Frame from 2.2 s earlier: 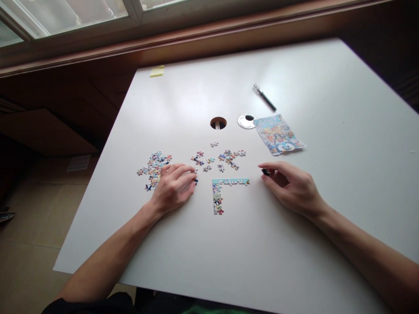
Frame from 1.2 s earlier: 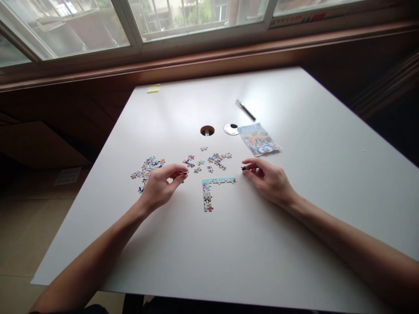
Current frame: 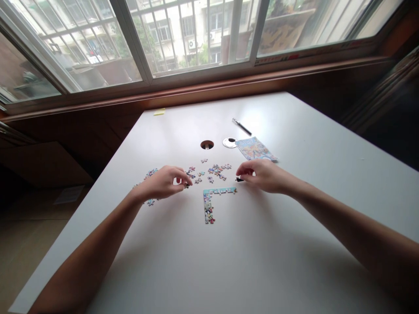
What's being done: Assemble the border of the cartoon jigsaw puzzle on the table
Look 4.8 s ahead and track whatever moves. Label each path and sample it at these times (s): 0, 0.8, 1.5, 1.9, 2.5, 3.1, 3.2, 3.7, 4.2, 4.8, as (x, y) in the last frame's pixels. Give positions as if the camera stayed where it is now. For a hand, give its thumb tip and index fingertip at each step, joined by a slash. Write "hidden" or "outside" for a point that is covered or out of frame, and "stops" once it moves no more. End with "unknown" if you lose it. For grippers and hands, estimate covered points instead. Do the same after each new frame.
blue, white and orange puzzle piece: (187, 186) (194, 194) stops
multicolored puzzle piece: (227, 166) (227, 166) (228, 167) (235, 171) (237, 172) (236, 173) (236, 174) stops
navy and white puzzle piece: hidden hidden hidden hidden hidden (190, 174) (190, 174) (190, 174) (188, 172) (197, 186)
left hand: (184, 184)/(193, 186) (192, 189)/(192, 195) (187, 184)/(187, 186) (186, 180)/(187, 182) (188, 185)/(189, 187) (183, 173)/(186, 175) (180, 171)/(185, 173) (186, 171)/(188, 169) (186, 173)/(187, 172) (197, 185)/(199, 183)
right hand: (242, 176)/(238, 178) (244, 175)/(240, 176) (236, 171)/(227, 166) (238, 171)/(234, 169) (240, 173)/(239, 172) stops

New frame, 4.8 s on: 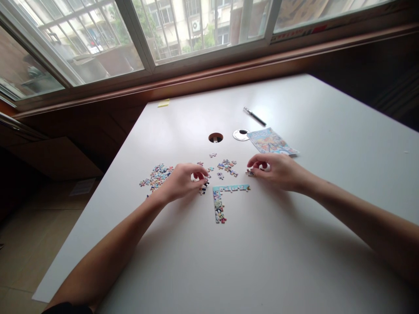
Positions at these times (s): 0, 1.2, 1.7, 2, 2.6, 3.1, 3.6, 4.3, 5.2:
left hand: (206, 182)/(208, 180) (197, 172)/(203, 170) (196, 169)/(202, 167) (196, 169)/(198, 171) (196, 172)/(193, 169) (197, 172)/(199, 173) stops
right hand: (254, 171)/(250, 170) (251, 172)/(250, 174) (253, 169)/(247, 170) (254, 169)/(248, 170) (251, 171)/(250, 172) (252, 172)/(254, 170) (253, 169)/(249, 170) (249, 174)/(241, 173) (251, 172)/(242, 170)

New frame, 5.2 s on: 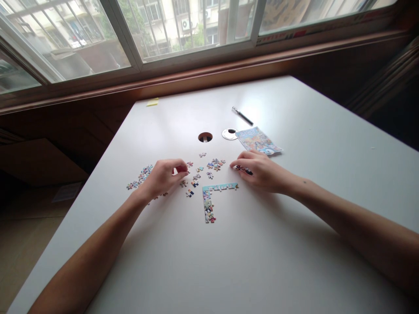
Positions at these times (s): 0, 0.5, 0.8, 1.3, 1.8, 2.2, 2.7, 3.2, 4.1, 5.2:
dark blue and red puzzle piece: (186, 173) (180, 164) (179, 164) (181, 166) (185, 167) (186, 169) hidden hidden hidden hidden
left hand: (187, 173)/(188, 174) (180, 168)/(185, 161) (180, 168)/(183, 162) (186, 171)/(180, 166) (185, 173)/(186, 167) (185, 173)/(195, 169) (189, 172)/(193, 172) (190, 173)/(191, 176) (190, 176)/(192, 178) (190, 176)/(193, 179)
right hand: (239, 170)/(231, 169) (240, 169)/(231, 169) (239, 169)/(231, 169) (240, 169)/(231, 170) (239, 169)/(231, 171) (240, 169)/(231, 170) (240, 170)/(231, 171) (236, 175)/(222, 172) (234, 174)/(229, 171) (237, 168)/(227, 171)

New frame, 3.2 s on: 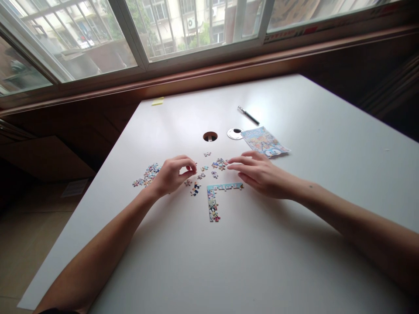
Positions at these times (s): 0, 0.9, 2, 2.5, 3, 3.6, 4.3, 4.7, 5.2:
right hand: (241, 175)/(227, 171) (239, 174)/(234, 171) (243, 168)/(232, 171) (240, 173)/(233, 168) (240, 172)/(234, 169) (240, 173)/(238, 172) (240, 170)/(236, 168) (242, 164)/(236, 166) (240, 168)/(236, 169)

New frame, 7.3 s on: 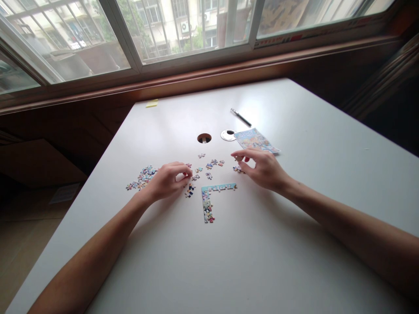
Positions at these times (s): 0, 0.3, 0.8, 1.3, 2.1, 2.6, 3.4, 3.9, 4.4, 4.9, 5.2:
colorful cardboard puzzle piece: (238, 159) (237, 160) (238, 163) (239, 165) (237, 162) (228, 169) stops
left hand: (189, 177)/(191, 180) (188, 178)/(191, 181) (189, 177)/(192, 180) (188, 177)/(191, 180) (189, 177)/(191, 180) (189, 177)/(191, 179) (190, 176)/(193, 179) (200, 186)/(206, 190) (191, 180)/(195, 183) (188, 187)/(194, 187) (189, 194)/(196, 193)
right hand: (241, 162)/(232, 157) (239, 163)/(232, 158) (238, 166)/(235, 162) (235, 167)/(241, 164) (237, 162)/(235, 165) (242, 164)/(230, 159) (238, 169)/(232, 170) (241, 166)/(239, 166) (239, 165)/(236, 165) (250, 175)/(243, 172) (253, 175)/(248, 175)

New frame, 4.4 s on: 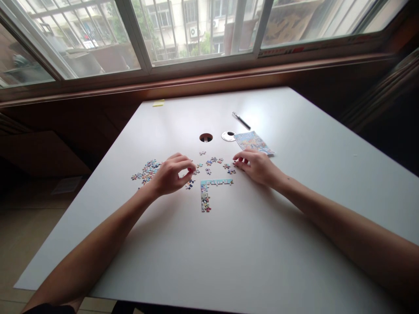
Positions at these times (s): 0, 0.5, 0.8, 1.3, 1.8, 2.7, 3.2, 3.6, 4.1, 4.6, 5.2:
blue patterned puzzle piece: hidden (235, 165) (235, 165) (235, 165) (235, 165) (235, 165) (234, 162) (236, 164) (205, 189) (201, 190) (204, 194)
left hand: (192, 172)/(195, 175) (188, 179)/(194, 179) (190, 185)/(196, 185) (182, 180)/(189, 180) (179, 176)/(185, 178) (181, 177)/(186, 177) (182, 176)/(187, 177) (182, 176)/(187, 177) (201, 194)/(203, 186) (203, 196)/(201, 189) (206, 202)/(203, 193)
right hand: (236, 163)/(234, 163) (246, 172)/(239, 170) (248, 172)/(244, 172) (251, 173)/(248, 173) (250, 175)/(246, 174) (250, 174)/(248, 175) (237, 167)/(234, 163) (235, 165)/(238, 164) (205, 191)/(208, 186) (202, 190)/(206, 189) (209, 199)/(210, 195)

